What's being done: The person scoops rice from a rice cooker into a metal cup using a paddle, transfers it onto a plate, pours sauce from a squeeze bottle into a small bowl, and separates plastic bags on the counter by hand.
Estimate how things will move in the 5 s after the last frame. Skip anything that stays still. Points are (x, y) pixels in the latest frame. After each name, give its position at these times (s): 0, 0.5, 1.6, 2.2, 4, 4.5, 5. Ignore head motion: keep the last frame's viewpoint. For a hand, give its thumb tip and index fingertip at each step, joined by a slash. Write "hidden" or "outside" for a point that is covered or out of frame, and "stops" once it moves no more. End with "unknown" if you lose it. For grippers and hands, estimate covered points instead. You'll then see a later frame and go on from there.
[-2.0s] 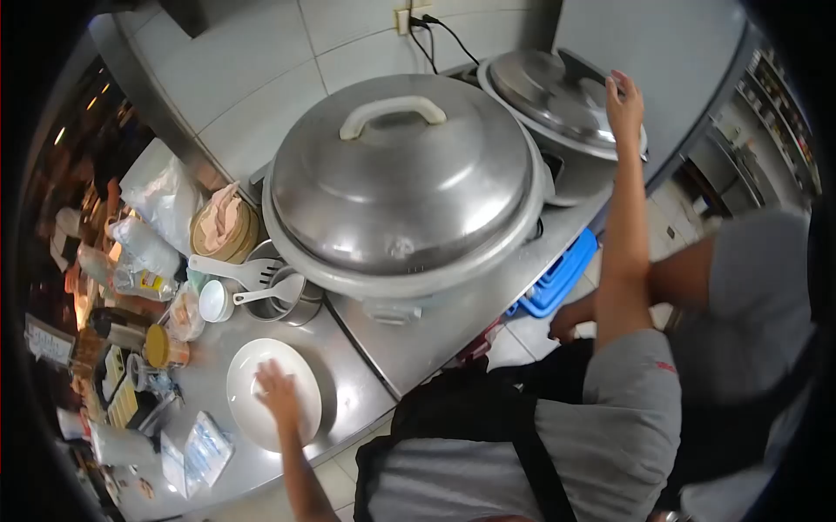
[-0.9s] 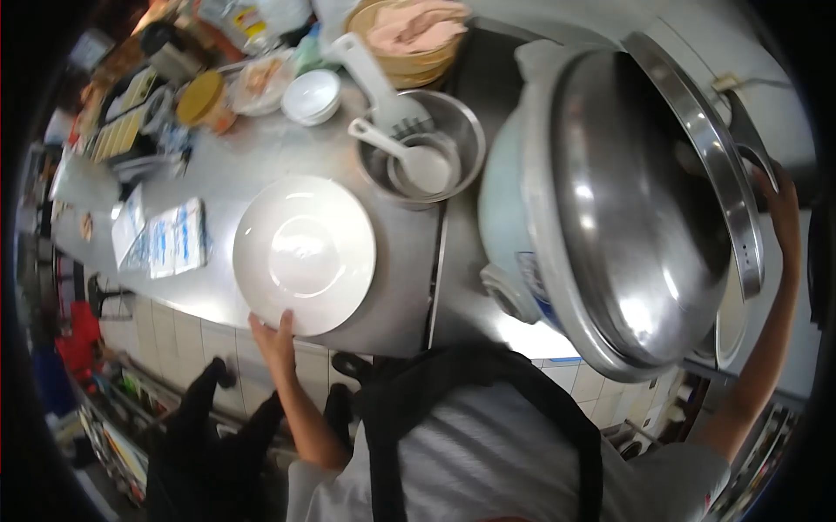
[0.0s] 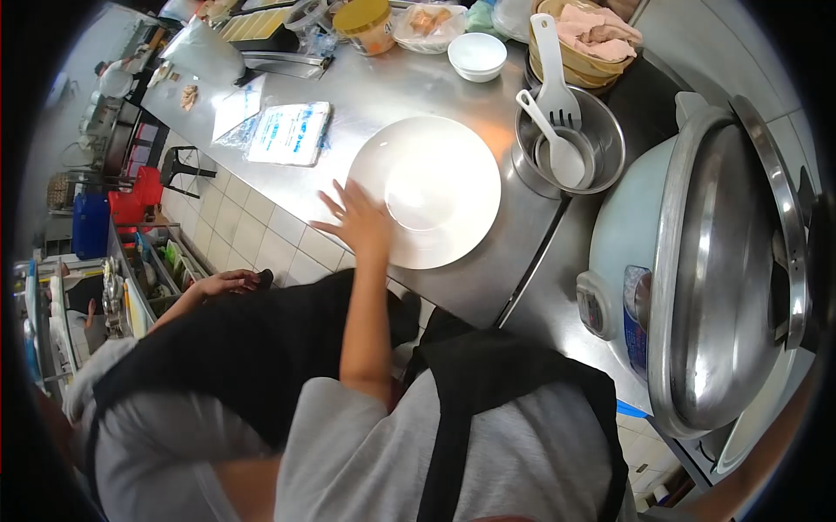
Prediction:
white rice paddle: (554, 141) (554, 141) (640, 123) (739, 461) hidden hidden (688, 490)
small metal cup: (564, 159) (564, 159) (572, 163) hidden hidden hidden (709, 498)
left hand: (379, 202)/(348, 182) (454, 203)/(461, 190) (562, 139)/(556, 123) (574, 145)/(573, 130) unknown

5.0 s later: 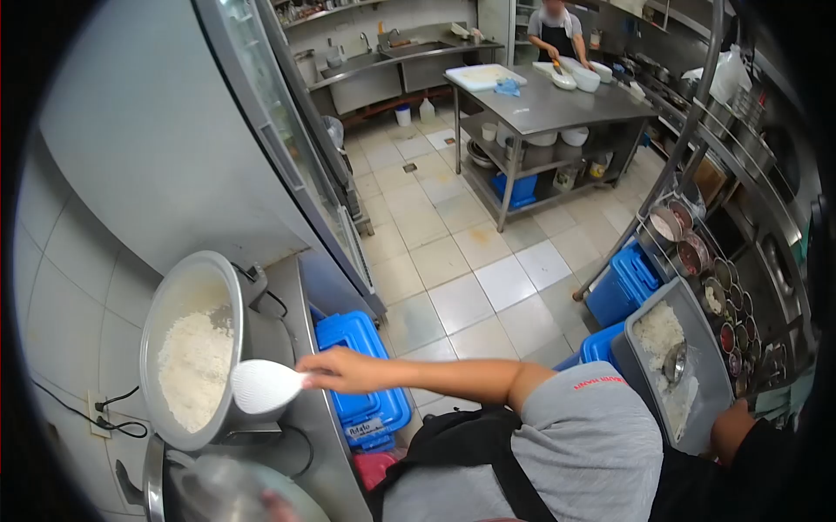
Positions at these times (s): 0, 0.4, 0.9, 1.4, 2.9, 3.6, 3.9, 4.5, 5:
white rice paddle: (277, 385) (304, 338) (250, 312) (200, 283) (147, 346) (185, 376) (153, 360) (195, 341) (156, 344)
small metal cup: (229, 492) (245, 423) hidden hidden (268, 435) (274, 438) (273, 438) (268, 435) (173, 411)
left hand: outside/(211, 482) (218, 445)/(234, 386) unknown
right hand: (308, 386)/(301, 377) (325, 344)/(323, 346) unknown

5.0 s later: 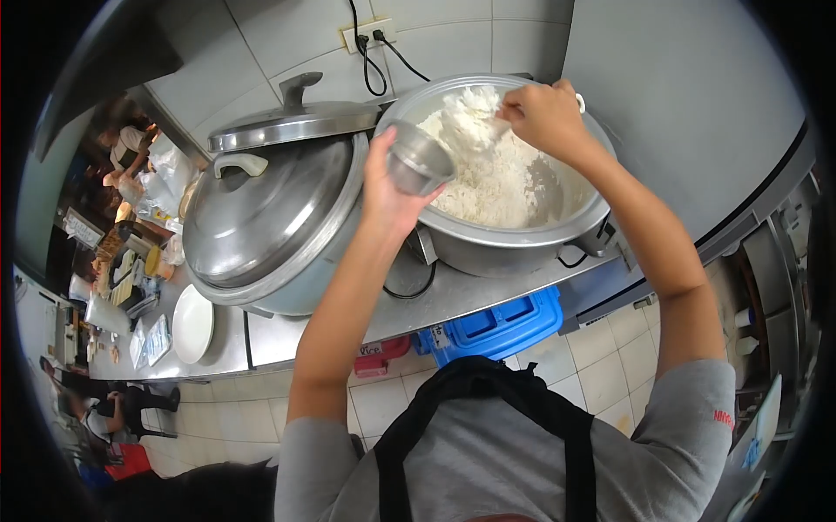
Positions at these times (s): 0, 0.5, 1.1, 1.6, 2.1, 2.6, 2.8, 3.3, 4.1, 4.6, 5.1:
white rice paddle: (494, 117) (466, 102) (482, 80) (480, 112) (503, 162) (496, 118) (460, 104) (484, 139) (498, 152) (522, 193) (443, 144)
small metal cup: (417, 159) (445, 147) (422, 145) (405, 136) (415, 141) (422, 148) (434, 149) (421, 149) (420, 148) (432, 146) (433, 154)
left hand: (389, 131)/(417, 131) (406, 116)/(440, 120) (384, 128)/(422, 121) (369, 141)/(389, 117) (381, 135)/(400, 118) (395, 123)/(422, 121) (403, 119)/(433, 124) (391, 122)/(416, 124) (400, 122)/(415, 121) (413, 122)/(429, 122) (412, 121)/(434, 125)
right hand: (506, 117)/(512, 120) (491, 93)/(492, 95) (491, 80)/(496, 80) (464, 129)/(464, 132) (482, 197)/(489, 197) (512, 121)/(516, 122) (479, 133)/(484, 126) (499, 162)/(490, 145) (490, 176)/(494, 180) (532, 182)/(537, 186) (474, 188)/(458, 170)

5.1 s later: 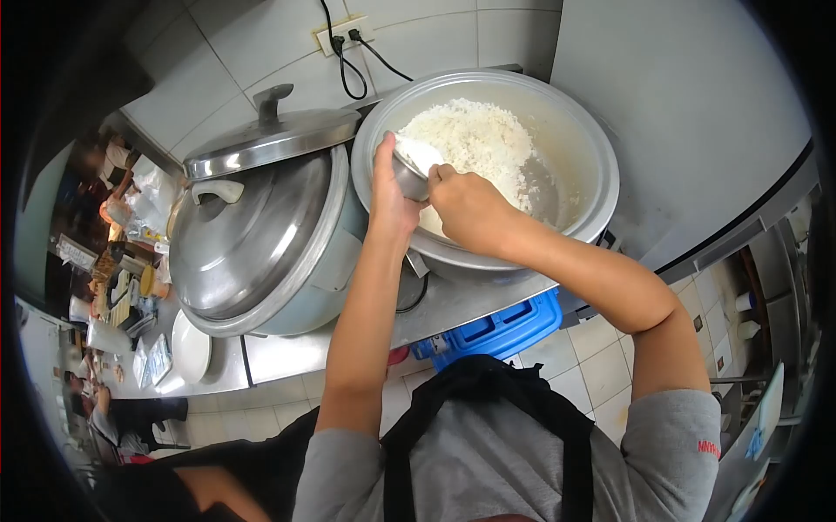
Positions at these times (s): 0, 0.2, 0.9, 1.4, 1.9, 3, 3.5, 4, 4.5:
white rice paddle: (425, 158) (454, 123) (429, 174) (438, 159) (439, 155) (437, 156) (432, 141) (426, 150) (437, 141)
small metal cup: (414, 170) (421, 162) (410, 169) (425, 172) (425, 171) (405, 151) (404, 151) (409, 158) (417, 161)
left hand: (388, 135)/(415, 135) (395, 133)/(419, 136) (414, 141)/(410, 138) (410, 136)/(432, 143) (401, 134)/(425, 137) (446, 174)/(372, 121) (396, 147)/(375, 115) (383, 136)/(399, 126) (383, 125)/(421, 126)
right hand: (461, 206)/(442, 186) (500, 149)/(493, 137) (467, 206)/(466, 198) (475, 191)/(472, 181) (490, 180)/(484, 172) (452, 212)/(457, 227) (468, 179)/(470, 176) (465, 187)/(463, 176) (488, 191)/(479, 172)

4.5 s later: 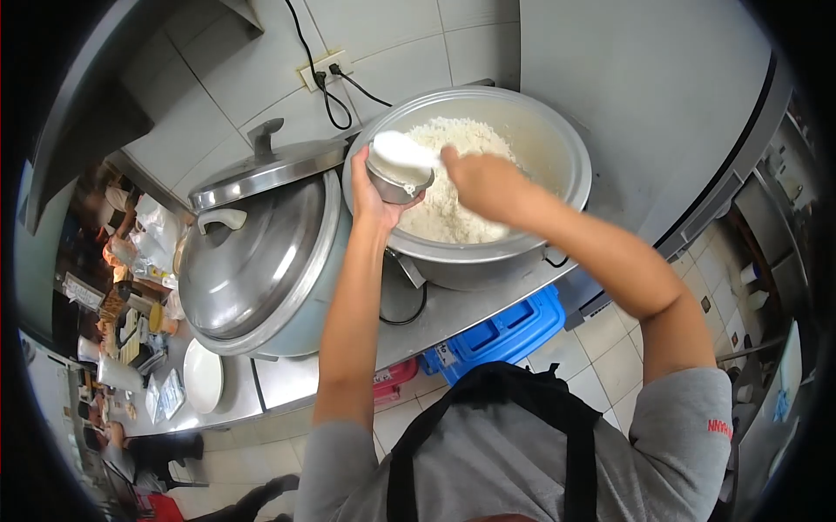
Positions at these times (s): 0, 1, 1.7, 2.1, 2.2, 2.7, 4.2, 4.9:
steel lid with black handle: (266, 172) (266, 172) (266, 172) (266, 172) (266, 172) (266, 172) (252, 174) (379, 148)
white rice paddle: (413, 153) (431, 138) (452, 139) (460, 180) (462, 141) (535, 175) (215, 297) (215, 297)
small metal cup: (398, 174) (405, 169) (384, 163) (410, 159) (415, 163) (156, 398) (206, 381) (206, 381)
left hand: (365, 144)/(399, 143) (365, 151)/(394, 142) (341, 152)/(374, 136) (353, 155)/(389, 127) (354, 163)/(393, 129) (143, 433)/(136, 387) (201, 410)/(203, 413) (205, 434)/(205, 425)
right hand: (464, 190)/(453, 175) (480, 154)/(478, 148) (507, 189)/(505, 176) (505, 188)/(499, 176) (515, 183)/(510, 172) (564, 188)/(570, 195) (246, 153)/(275, 125) (401, 90)/(427, 60)

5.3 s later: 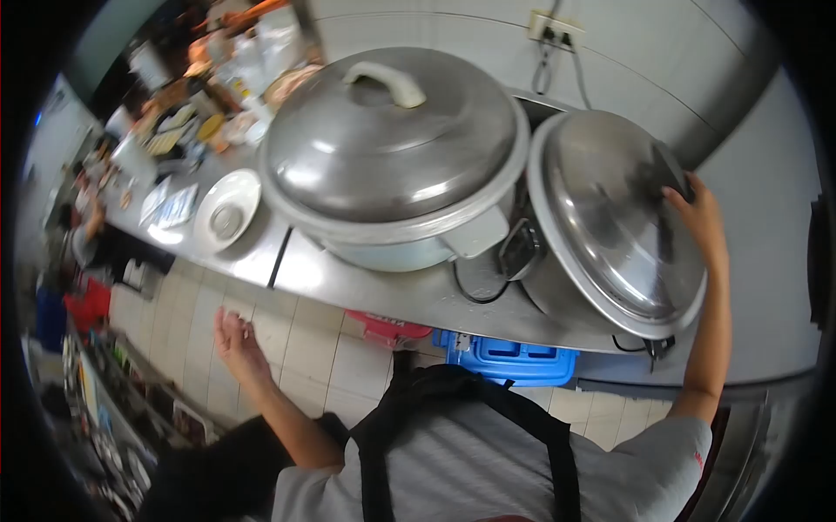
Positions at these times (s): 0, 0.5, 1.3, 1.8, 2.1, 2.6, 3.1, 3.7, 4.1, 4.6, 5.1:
white plate: (227, 210) (227, 210) (213, 214) (177, 203) (139, 224) (140, 199) (130, 191) (114, 201) (176, 205) (138, 180) (98, 181)
small metal cup: (226, 221) (226, 221) (218, 223) (182, 210) (144, 227) (141, 205) (130, 197) (115, 203) (177, 204) (139, 180) (99, 181)
left hand: (229, 321)/(228, 311) (264, 362)/(261, 357) (129, 353)/(123, 352) (106, 309)/(104, 310) (101, 307)/(98, 314) (108, 251)/(107, 254) (118, 208)/(115, 198) (121, 196)/(123, 192) stops
right hand: (670, 189)/(689, 175) (639, 320)/(634, 303) (238, 235)/(240, 229) (201, 213)/(208, 205) (160, 223)/(166, 216) (155, 222)/(160, 217) (140, 221)/(148, 215) (127, 230)/(134, 226) (195, 227)/(207, 222) (154, 207)/(159, 210) (122, 201)/(123, 198)

